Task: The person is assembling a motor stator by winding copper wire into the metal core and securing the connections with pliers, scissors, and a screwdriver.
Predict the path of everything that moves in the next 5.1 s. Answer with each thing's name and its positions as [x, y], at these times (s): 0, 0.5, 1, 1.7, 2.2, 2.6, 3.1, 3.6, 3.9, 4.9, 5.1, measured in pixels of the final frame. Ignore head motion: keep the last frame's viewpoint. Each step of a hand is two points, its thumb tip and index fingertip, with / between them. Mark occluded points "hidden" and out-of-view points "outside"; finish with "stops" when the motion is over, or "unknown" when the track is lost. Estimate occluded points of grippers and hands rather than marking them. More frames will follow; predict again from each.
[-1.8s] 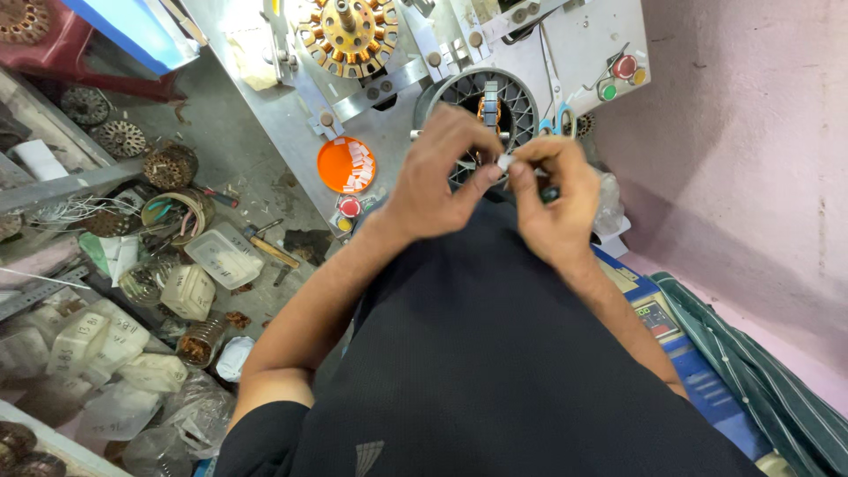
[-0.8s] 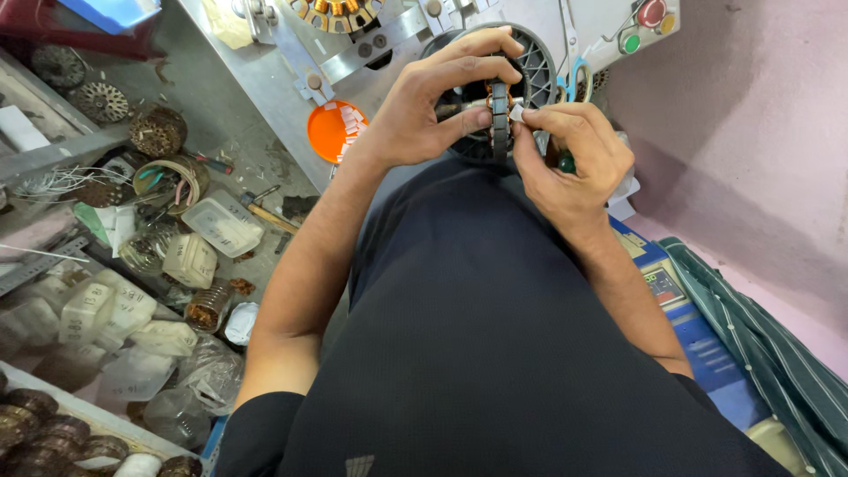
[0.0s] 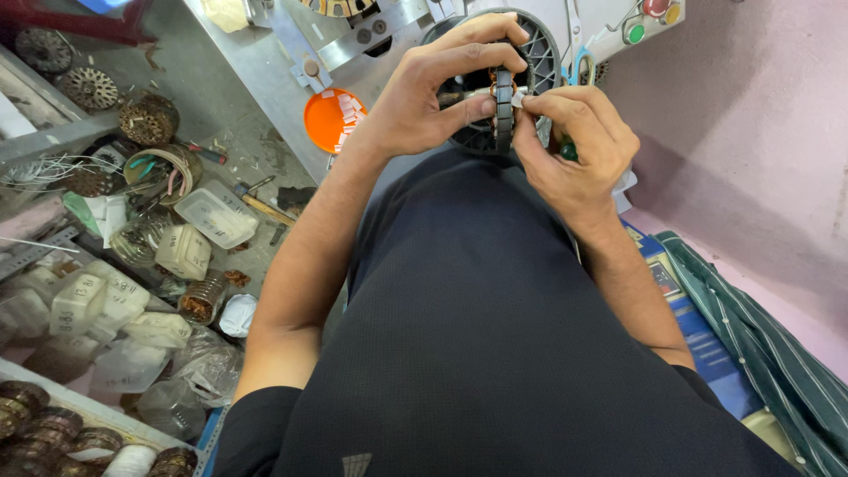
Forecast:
copper-wound stator with steel shaft: [504, 106] [501, 106] [495, 106] [490, 104] [495, 91] [506, 89] [505, 90] [505, 88] [505, 92] [498, 80] [498, 80]
green-handled screwdriver: [566, 148] [558, 135] [584, 89] [558, 83] [641, 72] [609, 125] [577, 120] [622, 88] [619, 65] [598, 83] [561, 101]
left hand: [501, 111]/[514, 66] [494, 100]/[511, 67] [483, 119]/[509, 62] [483, 115]/[498, 73] [510, 160]/[503, 6] [500, 108]/[530, 32] [500, 99]/[522, 52] [493, 85]/[523, 43] [495, 90]/[521, 48] [337, 122]/[327, 112] [340, 122]/[330, 112]
right hand: [521, 106]/[532, 99] [520, 106]/[525, 100] [521, 111]/[522, 89] [515, 105]/[519, 75] [651, 65]/[697, 41] [574, 115]/[682, 116] [547, 106]/[606, 131] [585, 81]/[676, 68] [578, 64]/[667, 43] [571, 65]/[587, 44] [532, 86]/[539, 58]

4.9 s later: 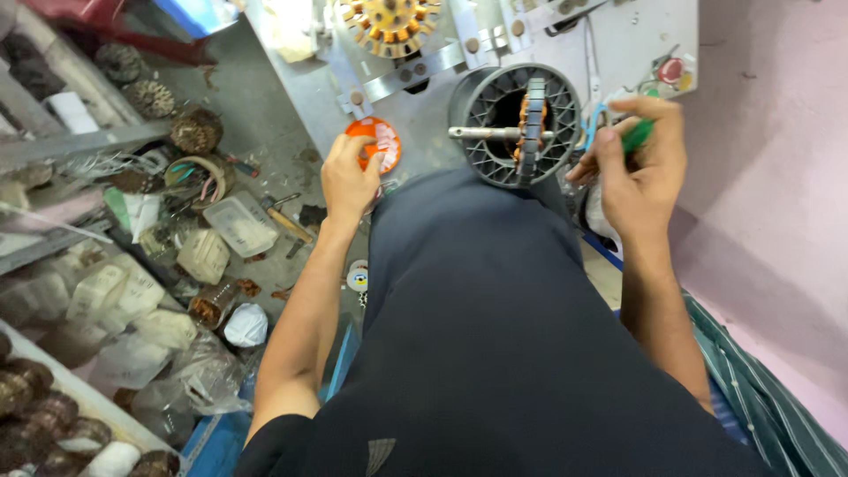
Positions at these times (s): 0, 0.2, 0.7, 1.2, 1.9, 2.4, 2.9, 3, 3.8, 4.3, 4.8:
copper-wound stator with steel shaft: [531, 131] [531, 131] [531, 131] [531, 131] [531, 131] [539, 143] [540, 145] [540, 145] [541, 148] [545, 149] [540, 137]
green-handled screwdriver: [627, 143] [592, 154] [582, 178] [584, 205] [609, 179] [600, 174] [583, 176] [579, 175] [599, 143] [597, 138] [634, 154]
small white insulation piece: hidden hidden [408, 142] [533, 187] [567, 149] [563, 139] [560, 143] [557, 144] [553, 149] hidden hidden
left hand: [383, 150]/[375, 140] [384, 150]/[376, 141] [408, 150]/[400, 146] [520, 188]/[520, 176] [541, 147]/[545, 119] [538, 150]/[560, 114] [532, 155]/[561, 116] [534, 147]/[562, 116] [530, 158]/[557, 118] [532, 160]/[554, 120] [526, 146]/[557, 91]
right hand: [604, 125]/[619, 109] [568, 139]/[576, 116] [555, 161]/[541, 153] [540, 189]/[549, 183] [578, 152]/[585, 149] [568, 147]/[578, 138] [559, 151]/[570, 144] [560, 151]/[568, 144] [558, 160]/[563, 136] [550, 156]/[560, 142] [655, 131]/[680, 109]

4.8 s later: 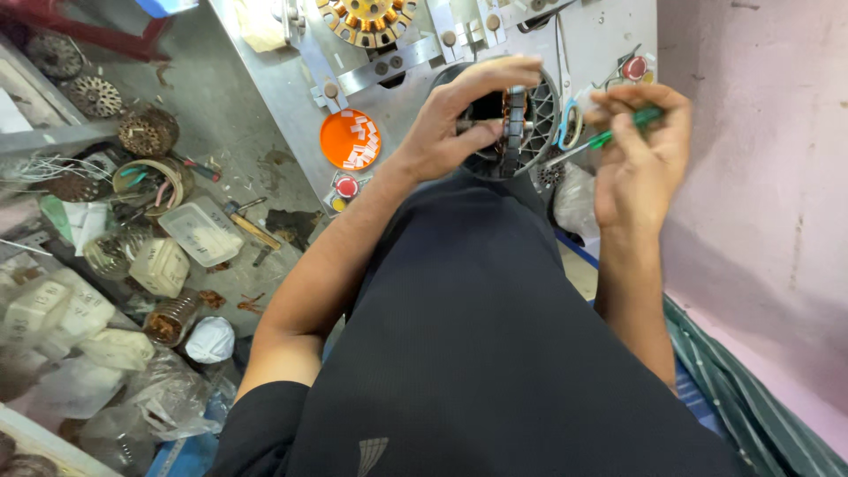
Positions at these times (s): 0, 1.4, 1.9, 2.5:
green-handled screwdriver: [603, 138] [620, 137] [620, 130] [578, 175]
left hand: [502, 132]/[530, 76] [513, 122]/[536, 82] [530, 171]/[549, 51] [518, 129]/[546, 80]
right hand: [621, 115]/[643, 93] [612, 132]/[662, 136] [586, 126]/[690, 105] [559, 152]/[608, 188]

